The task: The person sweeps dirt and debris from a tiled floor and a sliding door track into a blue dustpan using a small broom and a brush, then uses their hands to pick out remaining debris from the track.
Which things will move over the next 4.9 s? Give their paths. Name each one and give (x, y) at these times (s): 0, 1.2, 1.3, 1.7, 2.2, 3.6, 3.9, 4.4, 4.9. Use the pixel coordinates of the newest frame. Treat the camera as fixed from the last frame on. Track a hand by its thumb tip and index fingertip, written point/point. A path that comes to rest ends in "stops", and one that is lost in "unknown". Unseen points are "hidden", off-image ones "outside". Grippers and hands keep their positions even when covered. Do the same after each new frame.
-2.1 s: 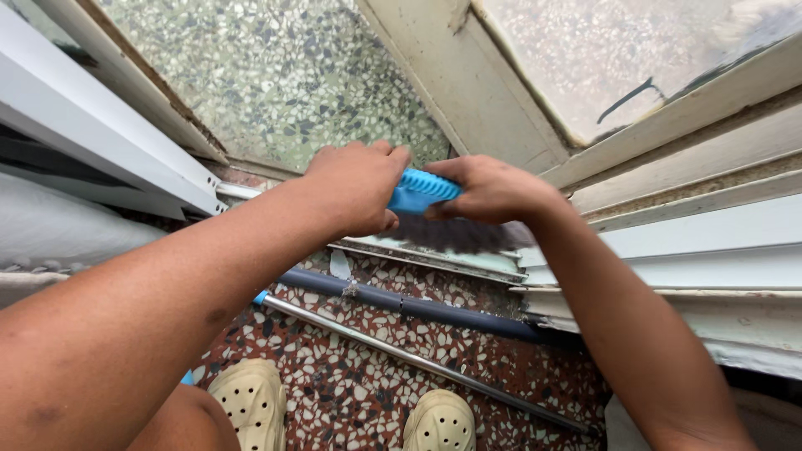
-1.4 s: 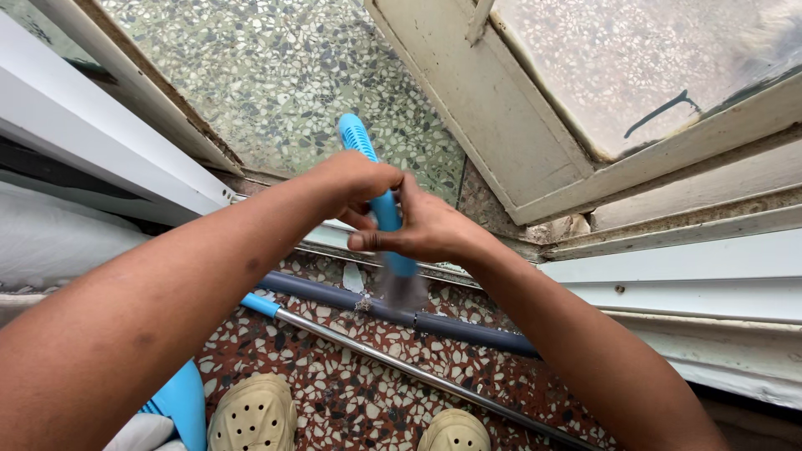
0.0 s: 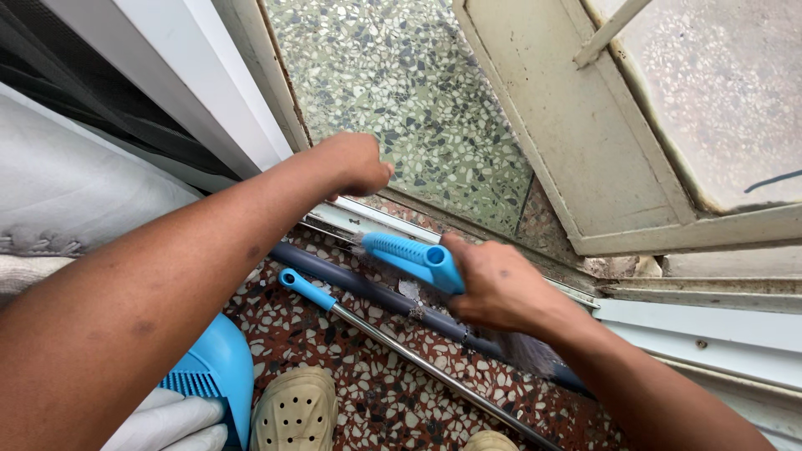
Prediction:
blue broom head with grey bristles: (439, 273) (533, 276) (534, 275) (557, 290) (565, 322) (591, 336) (584, 334) (492, 271) (481, 268)
left hand: (389, 170)/(357, 176) (340, 277)/(319, 244) (363, 281)/(335, 243) (417, 303)/(399, 281) (352, 276)/(344, 265) (405, 307)/(392, 295) (454, 330)/(452, 292) (346, 279)/(355, 227) (372, 322)/(376, 262)
right hand: (465, 296)/(448, 257) (546, 307)/(543, 268) (545, 308)/(547, 272) (561, 325)/(572, 288) (569, 356)/(571, 314) (584, 359)/(604, 325) (576, 356)/(596, 325) (506, 305)/(511, 270) (524, 293)/(509, 275)

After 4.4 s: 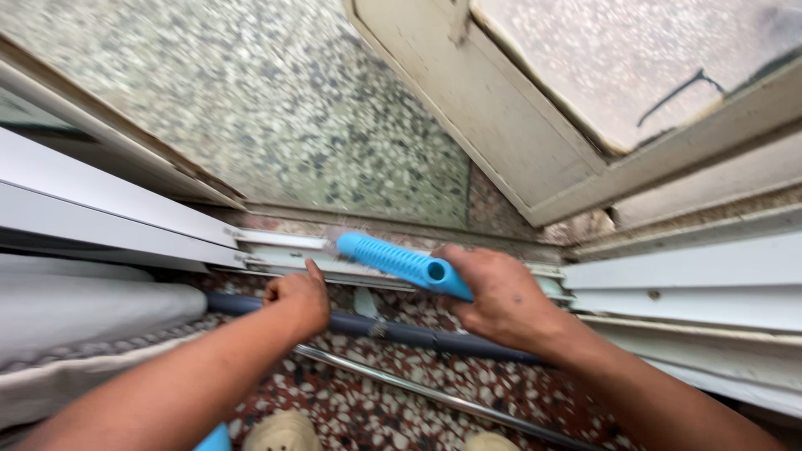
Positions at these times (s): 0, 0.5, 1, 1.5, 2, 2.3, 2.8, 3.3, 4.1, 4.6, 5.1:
blue broom head with grey bristles: (424, 273) (419, 271) (537, 276) (513, 316) (443, 388) (433, 382) stops
left hand: (309, 315)/(306, 260) (344, 350)/(338, 289) (415, 318)/(389, 298) (468, 339)/(446, 321) (448, 298)/(424, 292) (409, 313)/(381, 308) (424, 319)/(390, 287) (438, 321)/(441, 311) (445, 305)/(456, 305) (416, 318)/(408, 335) (301, 384)/(286, 405)
right hand: (442, 305)/(439, 267) (465, 285)/(448, 270) (539, 306)/(555, 269) (527, 344)/(531, 319) (479, 378)/(479, 338) (503, 331)/(520, 315) (489, 324)/(532, 300) (452, 331)/(461, 293) (453, 324)/(447, 295) (425, 357)/(418, 321) (310, 426)/(305, 393)

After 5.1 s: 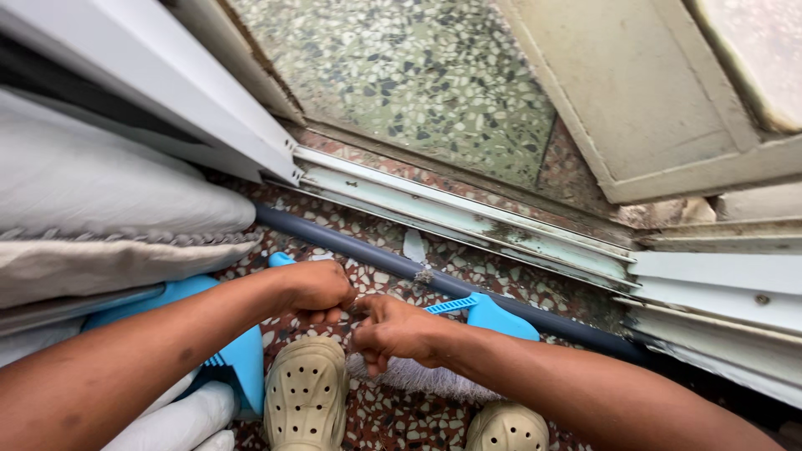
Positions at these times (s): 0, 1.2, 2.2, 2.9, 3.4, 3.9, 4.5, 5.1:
left hand: (351, 303)/(335, 318) (276, 263)/(278, 275) (208, 337)/(197, 345) (379, 296)/(368, 275) (445, 299)/(449, 257) (429, 279)/(426, 267) (348, 271)/(341, 253) (377, 283)/(380, 278)
right hand: (359, 344)/(352, 313) (276, 299)/(277, 296) (245, 355)/(232, 336) (444, 270)/(439, 259) (558, 319)/(556, 309) (509, 309)/(514, 296) (436, 288)/(430, 281) (424, 284)/(420, 282)

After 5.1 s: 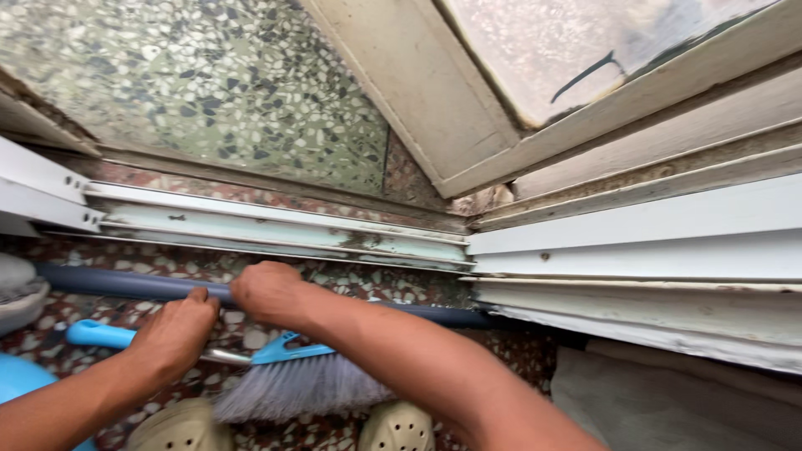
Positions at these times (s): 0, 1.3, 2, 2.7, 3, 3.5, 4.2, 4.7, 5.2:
left hand: (200, 324)/(204, 316) (224, 318)/(231, 284) outside (61, 417)/(25, 424) (194, 346)/(169, 339) (243, 317)/(242, 324) (230, 337)/(230, 331) (210, 299)/(223, 292) (219, 305)/(234, 294)
right hand: (258, 307)/(255, 307) (102, 222)/(96, 220) outside (83, 364)/(84, 364) (271, 282)/(277, 292) (253, 303)/(252, 309) (293, 295)/(295, 289) (292, 295)/(296, 289) (262, 308)/(263, 291)

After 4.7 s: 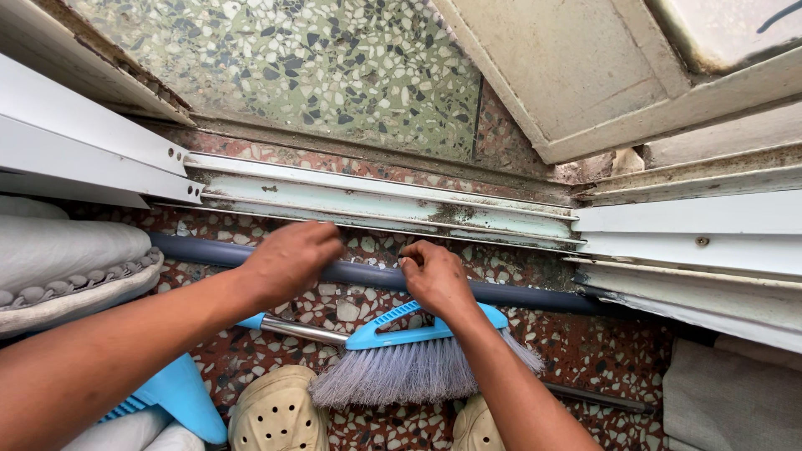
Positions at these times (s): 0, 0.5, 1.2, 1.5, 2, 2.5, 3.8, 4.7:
left hand: (324, 262)/(336, 254) (333, 269)/(346, 257) (341, 273)/(347, 263) (339, 273)/(347, 263) (347, 278)/(351, 274) (354, 271)/(354, 264) (347, 261)/(343, 257) (346, 271)/(361, 257)
right hand: (403, 260)/(404, 252) (375, 273)/(373, 254) (378, 272)/(370, 253) (392, 264)/(384, 246) (398, 266)/(392, 243) (403, 261)/(400, 243) (391, 251)/(392, 241) (398, 258)/(397, 246)

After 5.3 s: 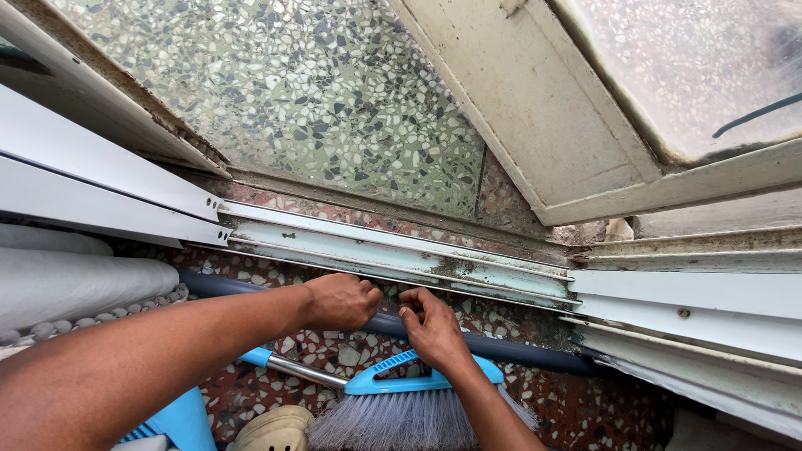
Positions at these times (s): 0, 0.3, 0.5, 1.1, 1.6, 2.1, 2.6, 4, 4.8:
blue broom head with grey bristles: (421, 391) (421, 391) (421, 391) (421, 391) (421, 391) (421, 391) (421, 391) (430, 412) (523, 296)
left hand: (351, 315)/(358, 302) (352, 311)/(361, 304) (337, 312)/(343, 310) outside outside (223, 290)/(204, 291) (207, 277)/(197, 275) (301, 357)/(300, 333) (327, 302)/(323, 267)
right hand: (404, 311)/(404, 299) (399, 309)/(400, 295) (388, 304)/(390, 291) (277, 316)/(279, 302) (273, 328)/(275, 314) (315, 319)/(318, 303) (347, 318)/(349, 304) (443, 414)/(429, 359) (539, 313)/(551, 298)

